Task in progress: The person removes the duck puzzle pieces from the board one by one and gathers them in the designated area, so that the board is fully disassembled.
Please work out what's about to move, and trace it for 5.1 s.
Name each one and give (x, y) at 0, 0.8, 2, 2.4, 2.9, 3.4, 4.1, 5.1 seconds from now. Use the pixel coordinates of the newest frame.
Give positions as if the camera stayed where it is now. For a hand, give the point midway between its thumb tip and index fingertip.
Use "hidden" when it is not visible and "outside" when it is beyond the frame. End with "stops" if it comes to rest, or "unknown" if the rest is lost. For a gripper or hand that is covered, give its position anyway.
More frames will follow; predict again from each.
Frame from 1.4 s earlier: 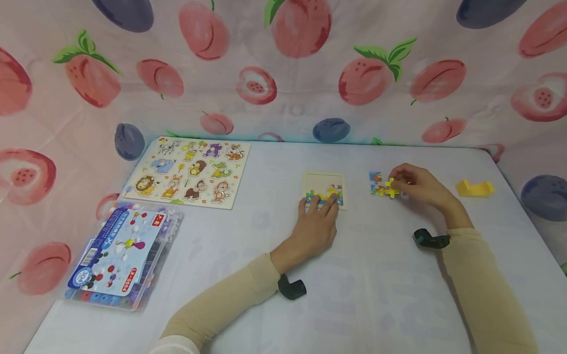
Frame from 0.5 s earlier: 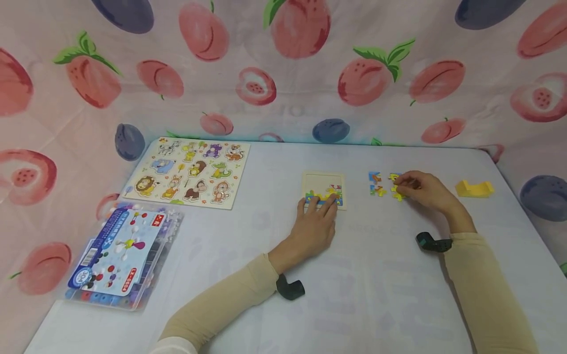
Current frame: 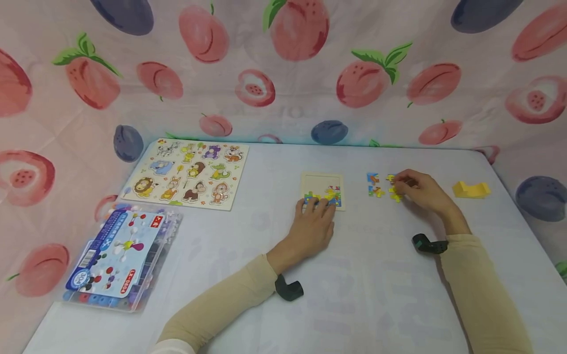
pale edge puzzle piece with red and yellow marks: (334, 190) (334, 190) (334, 189) (333, 189) (334, 189) (335, 189) (360, 187) (406, 189)
right hand: (394, 183) (349, 185) (333, 187) (333, 187) (333, 186) (332, 187) (355, 182) (400, 183)

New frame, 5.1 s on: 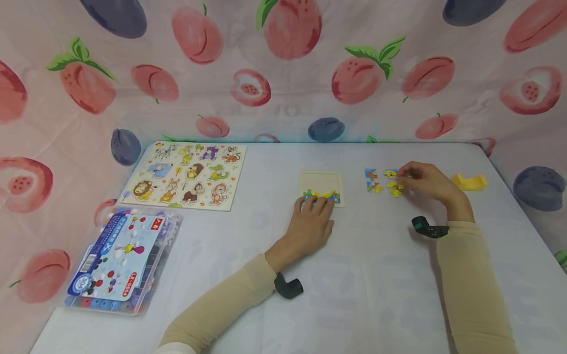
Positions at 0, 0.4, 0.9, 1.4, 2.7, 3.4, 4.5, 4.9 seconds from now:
blue-green corner puzzle piece: (308, 195) (308, 195) (308, 195) (308, 195) (308, 196) (309, 195) (332, 192) (347, 194)
right hand: (397, 178) (402, 182) (404, 184) (393, 174) (313, 188) (311, 189) (333, 184) (347, 186)

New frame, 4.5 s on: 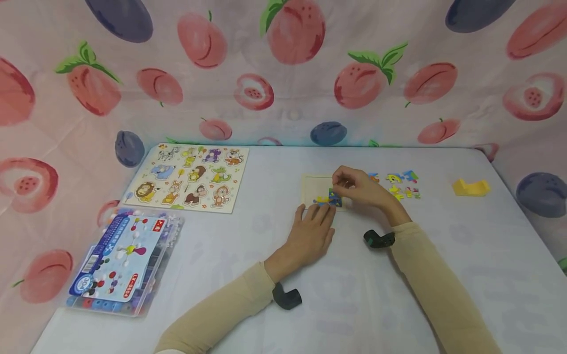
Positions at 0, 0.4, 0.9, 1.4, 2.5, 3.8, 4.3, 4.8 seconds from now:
blue-green corner puzzle piece: (334, 196) (348, 198) (363, 203) (375, 207) (377, 208) hidden hidden hidden
yellow-blue edge puzzle piece: (322, 201) (322, 201) (322, 201) (322, 201) (322, 201) (321, 201) (323, 201) (338, 200)
right hand: (335, 188) (348, 190) (365, 196) (376, 200) (372, 198) (321, 197) (322, 196) (338, 193)

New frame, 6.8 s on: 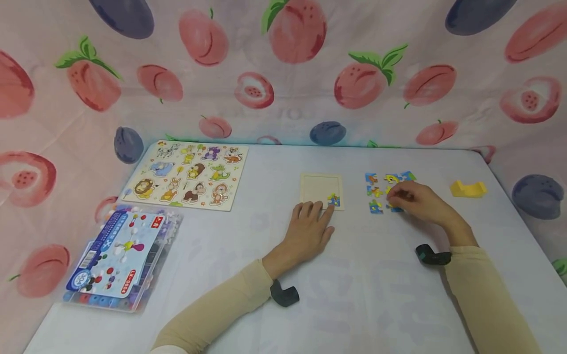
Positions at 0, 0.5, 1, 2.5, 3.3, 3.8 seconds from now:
blue corner puzzle piece with yellow patch: (334, 201) (334, 201) (334, 200) (343, 200) (398, 200) (410, 204)
right hand: (390, 200) (366, 193) (334, 194) (343, 194) (386, 191) (405, 193)

